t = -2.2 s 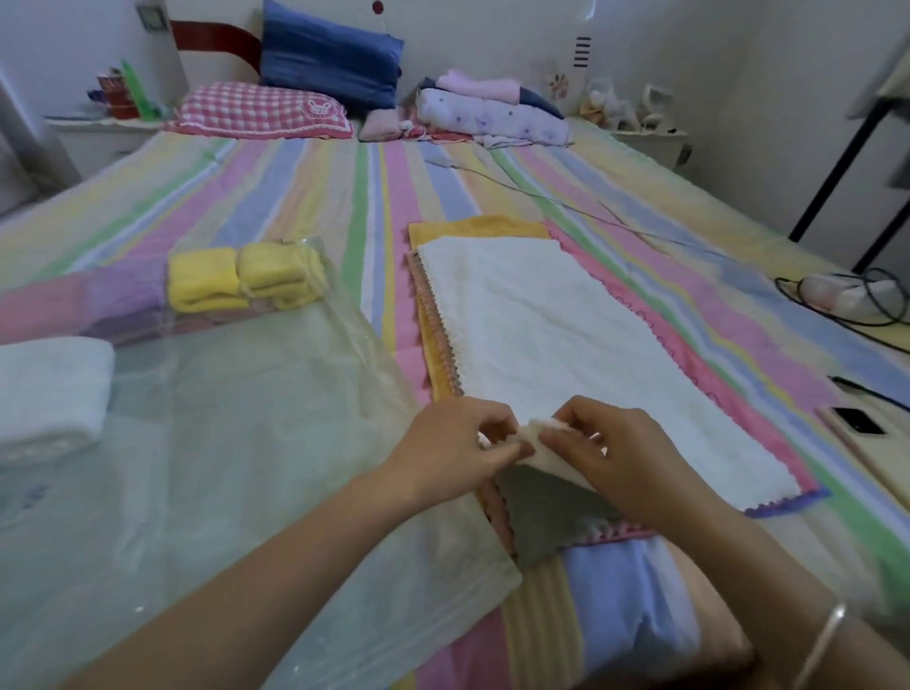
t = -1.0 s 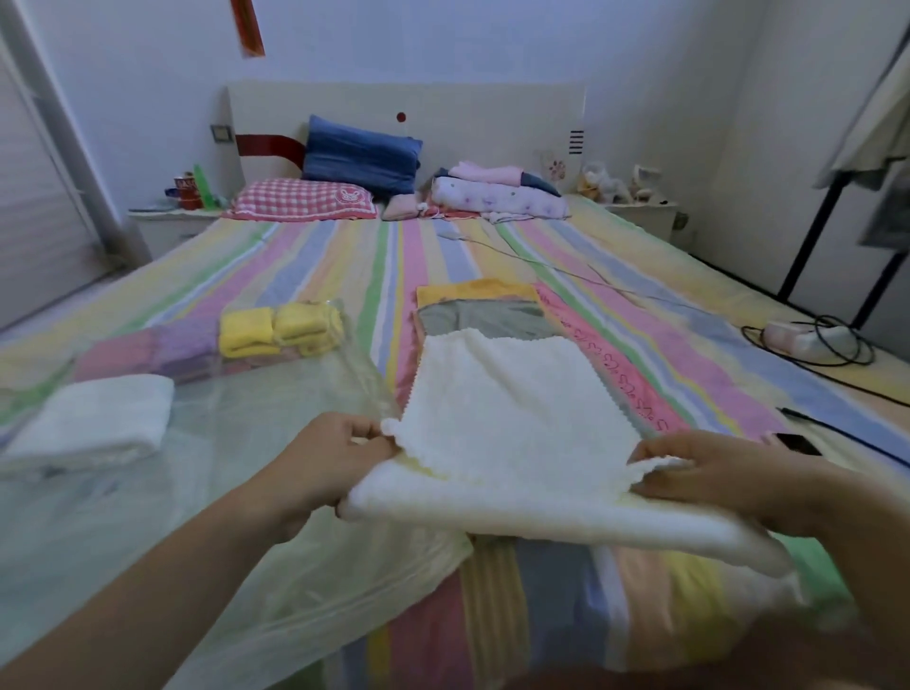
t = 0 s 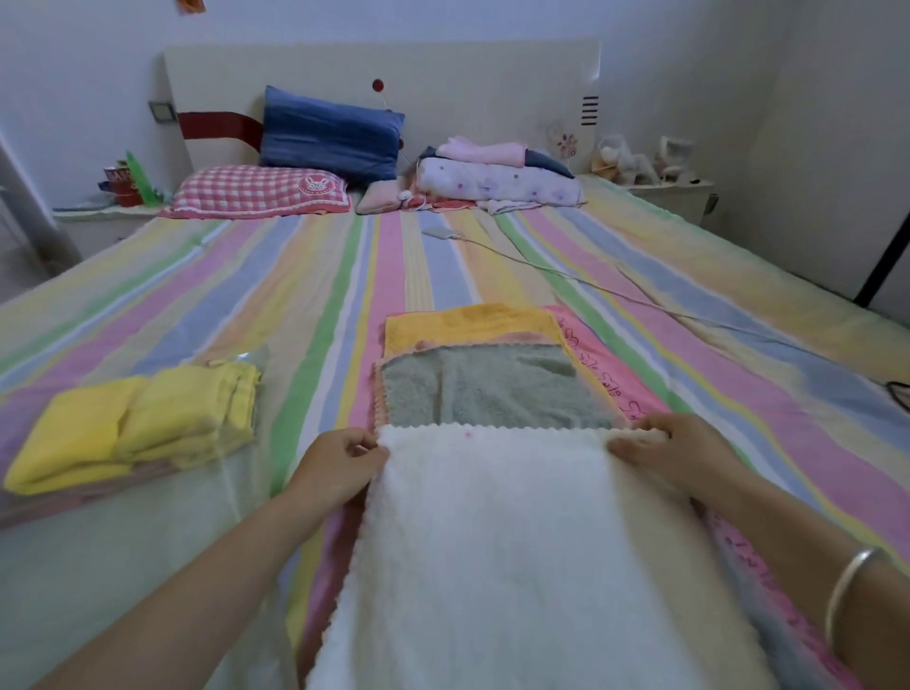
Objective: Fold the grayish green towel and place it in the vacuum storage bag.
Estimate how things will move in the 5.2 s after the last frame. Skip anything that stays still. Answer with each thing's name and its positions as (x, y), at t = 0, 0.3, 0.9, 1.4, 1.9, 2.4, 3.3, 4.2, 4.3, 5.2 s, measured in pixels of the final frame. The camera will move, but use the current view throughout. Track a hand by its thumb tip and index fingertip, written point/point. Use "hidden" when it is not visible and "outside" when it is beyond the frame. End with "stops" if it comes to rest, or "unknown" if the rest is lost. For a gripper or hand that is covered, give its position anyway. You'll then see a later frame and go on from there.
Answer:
white towel: (519, 562) (524, 567) (524, 574) (525, 577) outside outside (645, 675) (484, 676) (483, 666) (526, 660)
left hand: (384, 447)/(380, 459) (407, 436)/(387, 444) (404, 442)/(392, 436) (367, 405)/(357, 400) outside (330, 630)/(314, 615) outside/(623, 571) (438, 621)/(424, 600) (437, 613)/(405, 573) outside
right hand: (608, 438)/(628, 447) (621, 448)/(642, 457) (612, 452)/(608, 432) (630, 389)/(634, 393) outside outside/(774, 684) (817, 620)/(796, 518) (527, 628)/(572, 565) (513, 660)/(566, 638) outside/(545, 617)

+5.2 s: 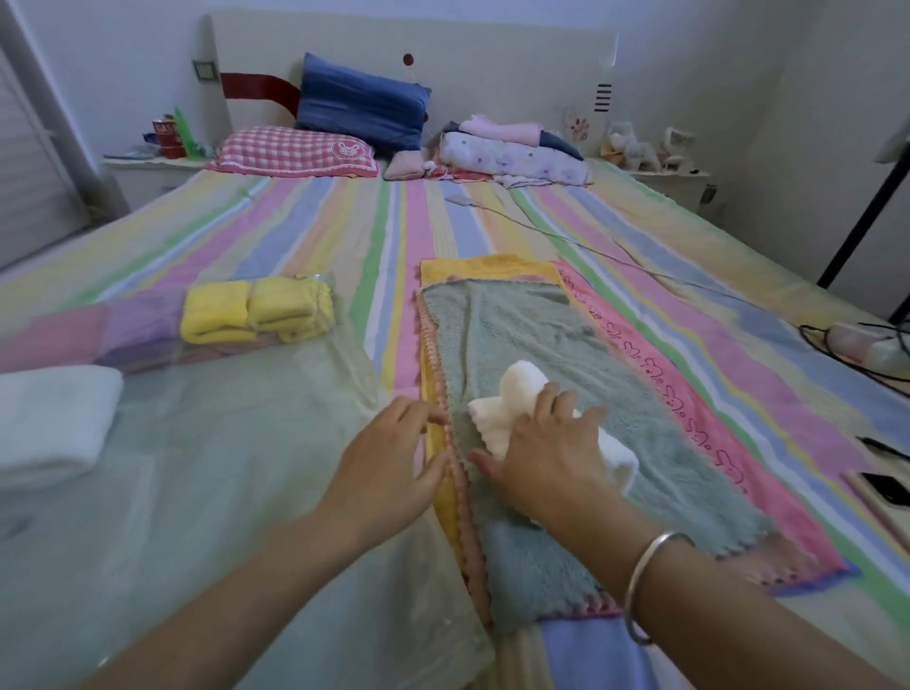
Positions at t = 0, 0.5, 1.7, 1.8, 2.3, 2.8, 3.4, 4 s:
white towel: (529, 413) (544, 418) (279, 616) (233, 684) outside outside outside (73, 589)
clear vacuum storage bag: (213, 469) (178, 503) (133, 497) (131, 499) (148, 489) (137, 508) (105, 526) (151, 546)
left hand: (451, 450)/(452, 424) outside/(324, 655) outside outside (257, 685)/(253, 678) (248, 633)/(257, 615) (152, 597)/(176, 558) outside/(26, 437)
right hand: (483, 445)/(540, 400) (500, 442)/(566, 402) (370, 489)/(355, 489) (353, 511)/(336, 493) (339, 604)/(328, 559) outside (158, 658)/(206, 621) (139, 473)/(239, 459)

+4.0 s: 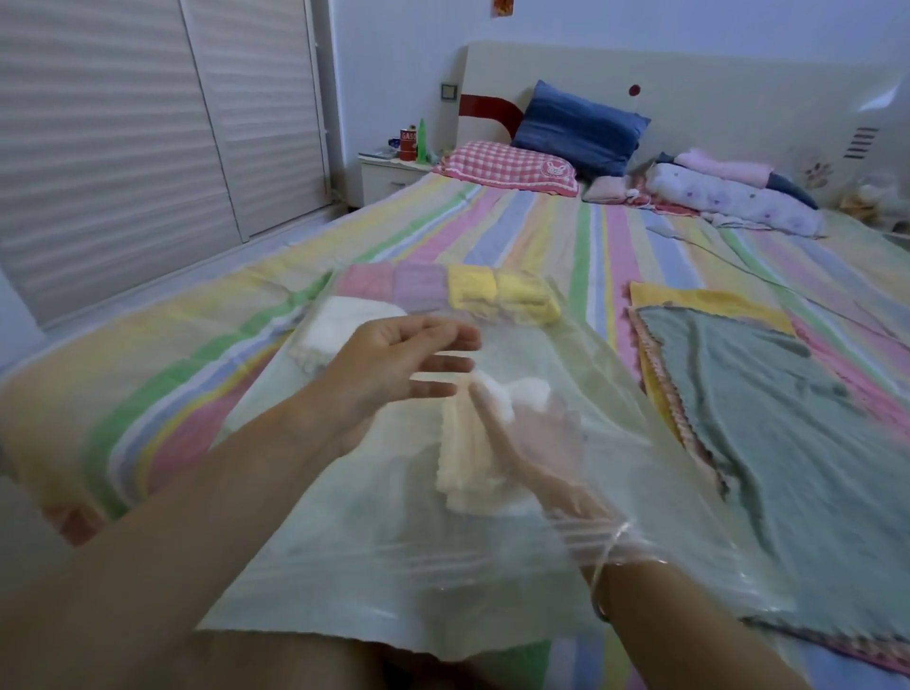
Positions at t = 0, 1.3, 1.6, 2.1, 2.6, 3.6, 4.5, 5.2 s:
white towel: (483, 444) (443, 330) (448, 333) (440, 327) (453, 332) (462, 333) stops
grayish green towel: (775, 434) (775, 434) (775, 434) (775, 434) (775, 434) (775, 434) (880, 440) outside
clear vacuum storage bag: (427, 448) (425, 417) stops
left hand: (451, 326)/(474, 337) (383, 344)/(359, 312) (380, 360)/(354, 323) (383, 355)/(353, 322) (392, 355)/(374, 316) (736, 546)/(703, 532) (808, 478)/(767, 480) (747, 350)/(748, 368)
right hand: (481, 387)/(509, 404) (430, 354)/(431, 329) (425, 363)/(442, 309) (426, 354)/(435, 331) (426, 378)/(432, 326) (828, 651)/(816, 588) (847, 565)/(876, 534) outside

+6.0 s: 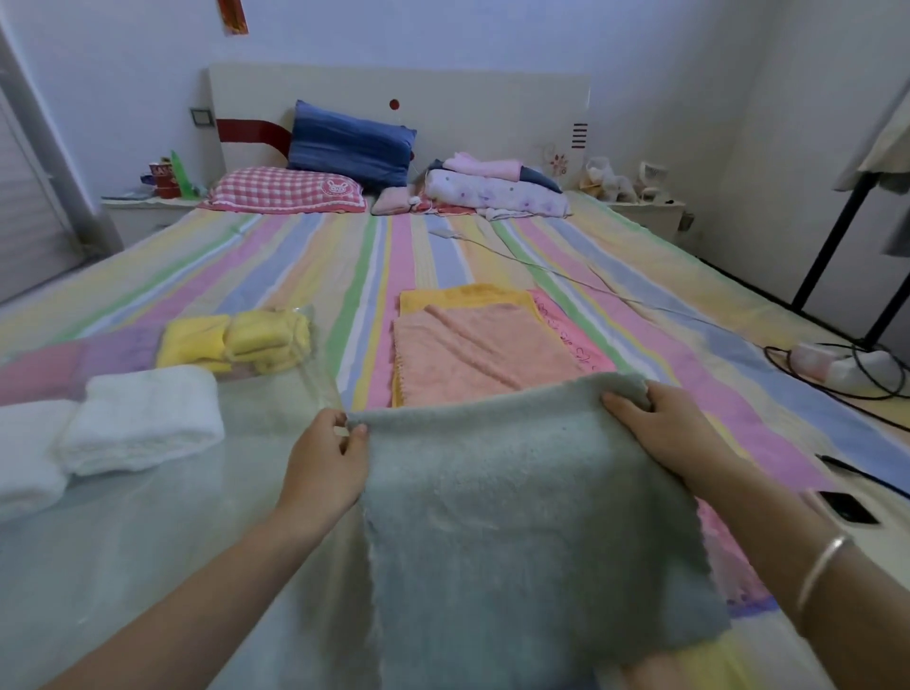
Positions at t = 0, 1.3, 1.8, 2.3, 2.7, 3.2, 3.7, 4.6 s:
grayish green towel: (526, 519) (510, 511) (502, 446) (490, 215) (504, 447) (520, 500) (512, 491) (499, 489)
left hand: (361, 418)/(357, 424) (387, 435)/(383, 430) (366, 322)/(364, 310) (331, 112)/(342, 112) (362, 468)/(369, 471) (382, 481)/(388, 486) (416, 422)/(407, 426) (414, 405)/(401, 388)
right hand: (603, 388)/(601, 401) (548, 387)/(559, 401) (600, 292)/(599, 293) (641, 119)/(640, 114) (628, 467)/(626, 472) (656, 500)/(659, 516) (606, 447)/(604, 443) (571, 413)/(585, 397)

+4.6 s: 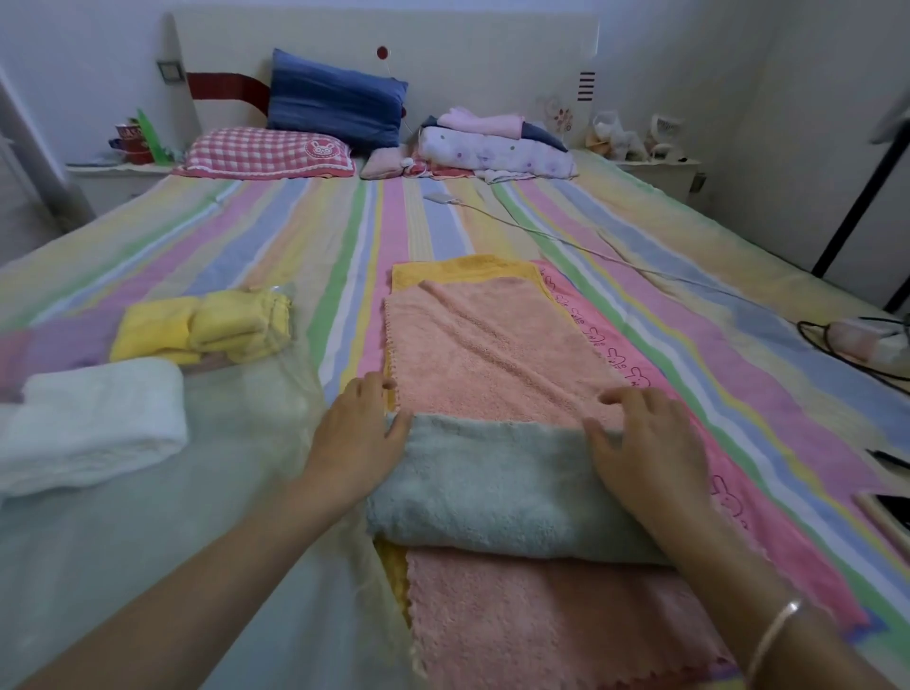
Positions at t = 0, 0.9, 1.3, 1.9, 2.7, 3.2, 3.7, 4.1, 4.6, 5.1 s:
grayish green towel: (505, 487) (512, 475) (439, 479) (503, 461) (505, 485) (489, 483) (474, 437) (483, 441) (482, 456) (436, 555)
clear vacuum storage bag: (156, 512) (156, 512) (156, 512) (156, 512) (156, 512) (156, 512) (156, 512) (137, 523) (112, 533) (65, 555)
left hand: (406, 402)/(392, 382) (486, 429)/(504, 393) (419, 405)/(414, 429) (442, 426)/(428, 343) (486, 492)/(467, 434) (436, 496)/(452, 463) (343, 594)/(331, 600) outside/(343, 675) outside outside
right hand: (591, 411)/(606, 391) (546, 379)/(561, 342) (432, 428)/(425, 413) (502, 442)/(520, 429) (541, 460)/(507, 459) (483, 447)/(496, 398) (420, 466)/(496, 418) (451, 477)/(497, 459) (482, 506)/(507, 472) (443, 608)/(462, 570)

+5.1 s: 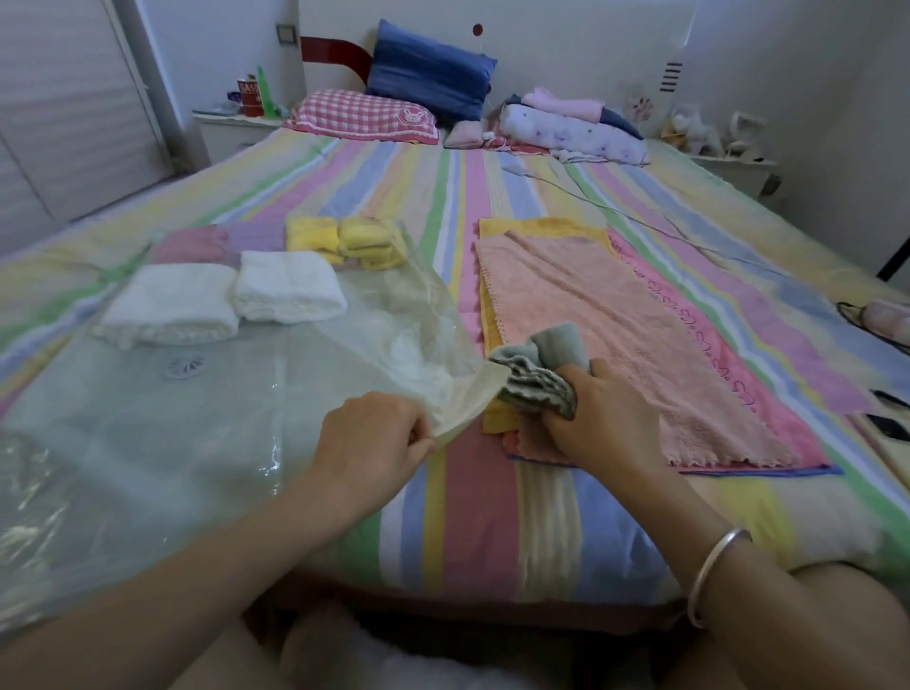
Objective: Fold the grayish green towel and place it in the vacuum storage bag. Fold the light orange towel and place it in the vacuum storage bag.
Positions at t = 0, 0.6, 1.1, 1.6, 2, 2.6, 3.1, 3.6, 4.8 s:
grayish green towel: (540, 370) (389, 355) (395, 471) (369, 324) (358, 257) (370, 262) (361, 254) (369, 263) (389, 275)
clear vacuum storage bag: (256, 377) (241, 379) (259, 372) (256, 372) (289, 359) (306, 360) stops
left hand: (439, 426)/(426, 431) (412, 475)/(411, 464) (426, 395)/(429, 392) (434, 348)/(443, 336) (287, 276)/(304, 285) (311, 249)/(302, 228) (310, 280)/(301, 258) (311, 280)/(302, 259) (534, 391)/(537, 393)
right hand: (543, 398)/(554, 384) (406, 418)/(407, 359) (413, 512)/(417, 469) (383, 439)/(391, 422) (372, 282)/(387, 264) (341, 305)/(367, 286) (344, 282)/(368, 275) (347, 280)/(358, 272) (572, 452)/(572, 428)

